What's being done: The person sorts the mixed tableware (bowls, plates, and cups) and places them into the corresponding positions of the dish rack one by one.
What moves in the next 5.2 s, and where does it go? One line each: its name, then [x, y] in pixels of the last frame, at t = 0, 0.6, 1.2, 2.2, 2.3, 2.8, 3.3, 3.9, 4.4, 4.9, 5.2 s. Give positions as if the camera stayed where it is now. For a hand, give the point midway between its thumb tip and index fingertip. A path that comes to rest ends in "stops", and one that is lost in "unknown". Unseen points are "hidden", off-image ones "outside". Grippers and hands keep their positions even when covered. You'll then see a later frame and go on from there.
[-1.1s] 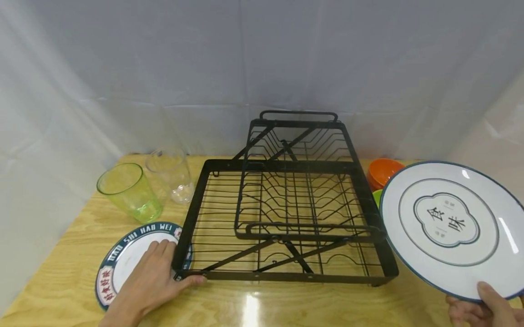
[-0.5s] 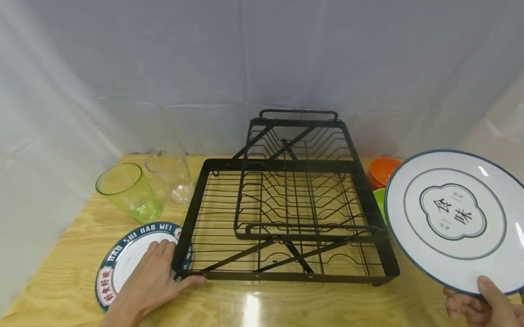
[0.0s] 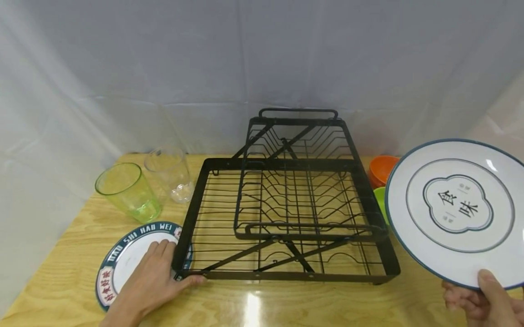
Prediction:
large white plate with blue rim: [458, 207] [463, 200] [460, 187] [459, 169] [459, 168] [462, 158] [449, 155] [421, 155] [384, 170] [345, 170] [330, 175]
right hand: [467, 267] [465, 263] [456, 249] [482, 231] [481, 230] [460, 224] [483, 218] [465, 204] [439, 201] [410, 187] [401, 184]

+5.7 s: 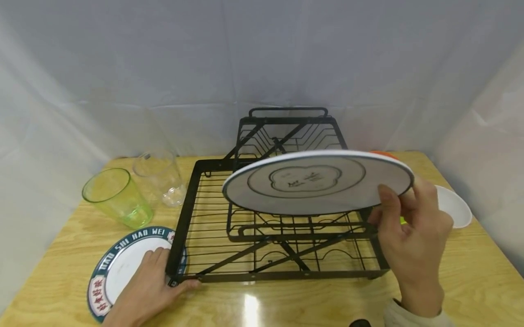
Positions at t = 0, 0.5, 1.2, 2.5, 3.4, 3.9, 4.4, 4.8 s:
large white plate with blue rim: [309, 181] [302, 182] [301, 178] [299, 171] stops
green bowl: [401, 219] [401, 219] [401, 219] [401, 219] [401, 219] [401, 219] [394, 206] [396, 203]
right hand: [376, 181] [366, 179] [363, 181] [382, 180] [388, 222] [379, 224] [383, 228] [388, 222]

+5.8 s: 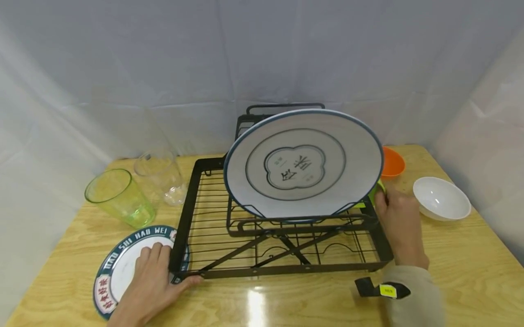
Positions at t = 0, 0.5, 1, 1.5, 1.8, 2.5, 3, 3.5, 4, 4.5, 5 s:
green bowl: [373, 193] [365, 200] [358, 206] [350, 212] [349, 212] [347, 213] [339, 217] [337, 216] [346, 213] stops
right hand: [370, 192] [354, 198] [351, 197] [353, 199] [350, 198] [350, 202] [350, 201] [348, 199] [346, 197] [354, 199] [369, 199]

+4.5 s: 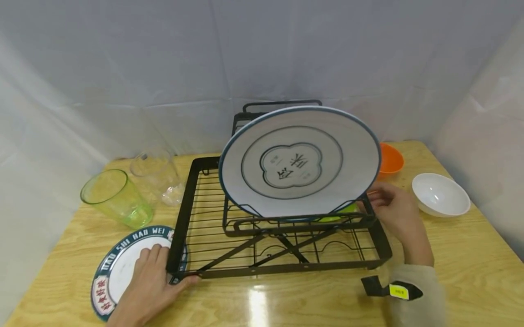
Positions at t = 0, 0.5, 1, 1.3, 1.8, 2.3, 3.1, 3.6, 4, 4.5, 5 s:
orange bowl: [391, 160] [391, 160] [391, 160] [391, 160] [393, 165] [392, 173] [389, 186] [389, 192] [393, 188] [401, 183] [391, 194]
right hand: [353, 196] [368, 196] [366, 188] [368, 187] [366, 193] [364, 202] [376, 204] [383, 207] [388, 199] [406, 189] [397, 195]

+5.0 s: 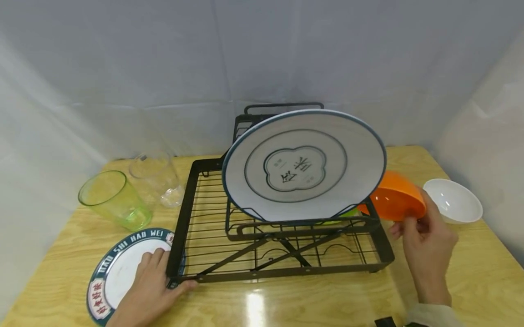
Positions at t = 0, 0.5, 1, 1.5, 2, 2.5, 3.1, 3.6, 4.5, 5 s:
orange bowl: [394, 197] [376, 211] [364, 222] [350, 221] [344, 221] [342, 221] [337, 223] [337, 224] [332, 224] [332, 224]
right hand: [399, 198] [383, 209] [376, 216] [365, 228] [363, 226] [360, 224] [353, 216] [353, 216] [388, 211] [422, 218]

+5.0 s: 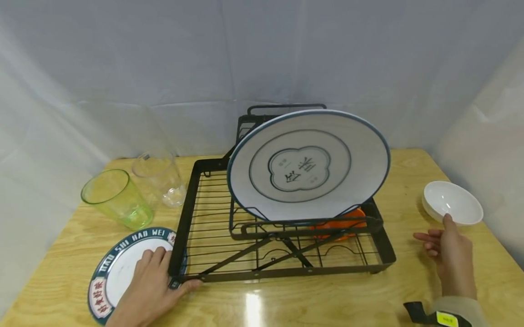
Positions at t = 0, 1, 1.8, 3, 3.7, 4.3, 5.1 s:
white bowl: [452, 203] [443, 202] [427, 202] [359, 231] [351, 232] [344, 237] [343, 237]
right hand: [423, 220] [419, 220] [411, 230] [385, 238] [370, 234] [363, 233] [378, 240]

